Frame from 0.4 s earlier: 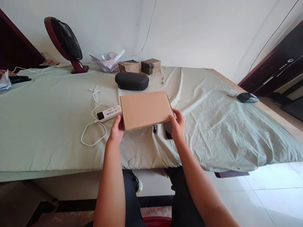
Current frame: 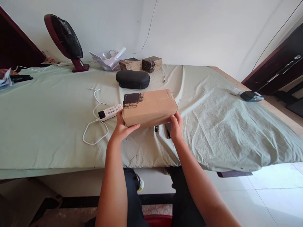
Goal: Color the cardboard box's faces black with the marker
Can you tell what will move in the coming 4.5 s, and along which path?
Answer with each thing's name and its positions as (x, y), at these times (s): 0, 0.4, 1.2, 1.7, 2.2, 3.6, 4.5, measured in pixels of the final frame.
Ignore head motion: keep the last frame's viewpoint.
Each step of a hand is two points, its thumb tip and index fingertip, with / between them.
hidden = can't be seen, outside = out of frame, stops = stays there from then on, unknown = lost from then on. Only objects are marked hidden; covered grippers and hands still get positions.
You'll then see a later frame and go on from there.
left hand: (139, 125)/(129, 110) (137, 129)/(129, 110) (132, 124)/(129, 115) (128, 125)/(122, 115) (130, 124)/(124, 115) (130, 124)/(124, 114) unknown
right hand: (171, 115)/(167, 111) (168, 115)/(170, 108) (171, 114)/(171, 111) (168, 120)/(172, 104) (169, 117)/(167, 104) (174, 112)/(174, 101) (164, 122)/(165, 115)

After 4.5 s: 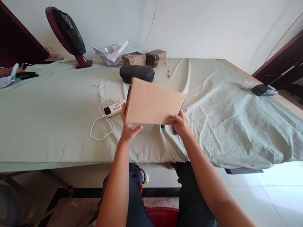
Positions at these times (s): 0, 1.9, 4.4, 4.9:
cardboard box with black-colored corner: (154, 103) (142, 109) (145, 109) (145, 110)
right hand: (172, 118)/(172, 111) (157, 109)/(150, 110) (160, 121)/(155, 111) (160, 122)/(155, 113)

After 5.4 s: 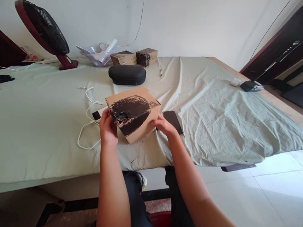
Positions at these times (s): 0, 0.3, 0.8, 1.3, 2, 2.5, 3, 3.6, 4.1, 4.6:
cardboard box with black-colored corner: (134, 112) (129, 114) (128, 114) (128, 114) (125, 112) (126, 116) (122, 115) (123, 113) (125, 113) hidden
black marker: (158, 127) (158, 127) (157, 115) (157, 118) (170, 122) (150, 114) (126, 126) (128, 134) (128, 135) (117, 138)
right hand: (151, 123)/(145, 114) (154, 111)/(151, 106) (157, 115)/(154, 114) (155, 117)/(152, 120) (164, 113)/(158, 109) (153, 104)/(144, 103) (132, 118)/(133, 114) (128, 125)/(129, 124) (124, 130)/(125, 128) (126, 127)/(126, 126)

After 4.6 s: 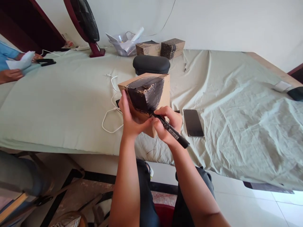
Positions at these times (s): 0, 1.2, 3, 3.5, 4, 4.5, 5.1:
cardboard box with black-colored corner: hidden (157, 100) (144, 99) (147, 98) (148, 98) (147, 97) (130, 95)
black marker: (170, 130) (198, 107) (201, 112) (191, 111) (186, 111) (175, 117) (166, 112)
black marker cap: (178, 112) (178, 112) (178, 112) (178, 112) (174, 112) (174, 112) (163, 108)
right hand: (155, 119)/(155, 119) (177, 97)/(174, 101) (194, 98)/(187, 109) (194, 102)/(185, 110) (183, 108)/(183, 111) (176, 110)/(174, 112) (171, 117)/(167, 113)

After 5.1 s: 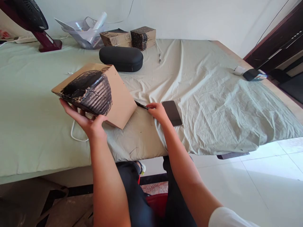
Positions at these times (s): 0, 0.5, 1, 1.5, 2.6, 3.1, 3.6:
cardboard box with black-colored corner: (97, 95) (88, 94) (87, 95) (93, 96) (107, 93) stops
black marker: (144, 107) (141, 105) (139, 99) (147, 90) (157, 105) (154, 109) (153, 109)
black marker cap: (138, 103) (134, 103) (133, 93) (147, 79) (152, 111) (153, 118) (153, 118)
left hand: (104, 119)/(61, 98) (94, 124)/(48, 104) (95, 121)/(51, 101) (101, 120)/(59, 98) (114, 120)/(79, 91) (115, 120)/(80, 91) (115, 120)/(82, 90)
right hand: (150, 111)/(146, 108) (147, 110)/(145, 107) (143, 105)/(142, 104) (146, 98)/(146, 98) (166, 85)/(157, 102) (153, 92)/(154, 104) (156, 98)/(156, 101)

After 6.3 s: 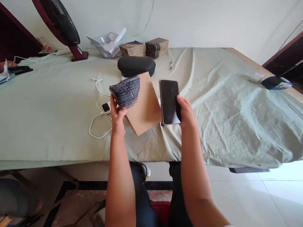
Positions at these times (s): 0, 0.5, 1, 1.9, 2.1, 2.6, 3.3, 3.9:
cardboard box with black-colored corner: (137, 103) (135, 100) (141, 92) (151, 106) (151, 106) (152, 98) (152, 93) (153, 93)
black smartphone: (170, 102) (177, 114) (181, 122) stops
left hand: (127, 110)/(114, 93) (124, 111)/(108, 94) (134, 113)/(109, 95) (119, 104)/(127, 107) (128, 106)/(129, 102) (136, 115)/(126, 96) (135, 109)/(126, 102) (133, 109)/(128, 112)
right hand: (177, 94)/(171, 97) (180, 109)/(178, 109) (177, 94)/(161, 98) (184, 101)/(178, 89) (177, 100)/(175, 87) (181, 94)/(172, 86) (177, 94)/(173, 84) (182, 93)/(177, 81)

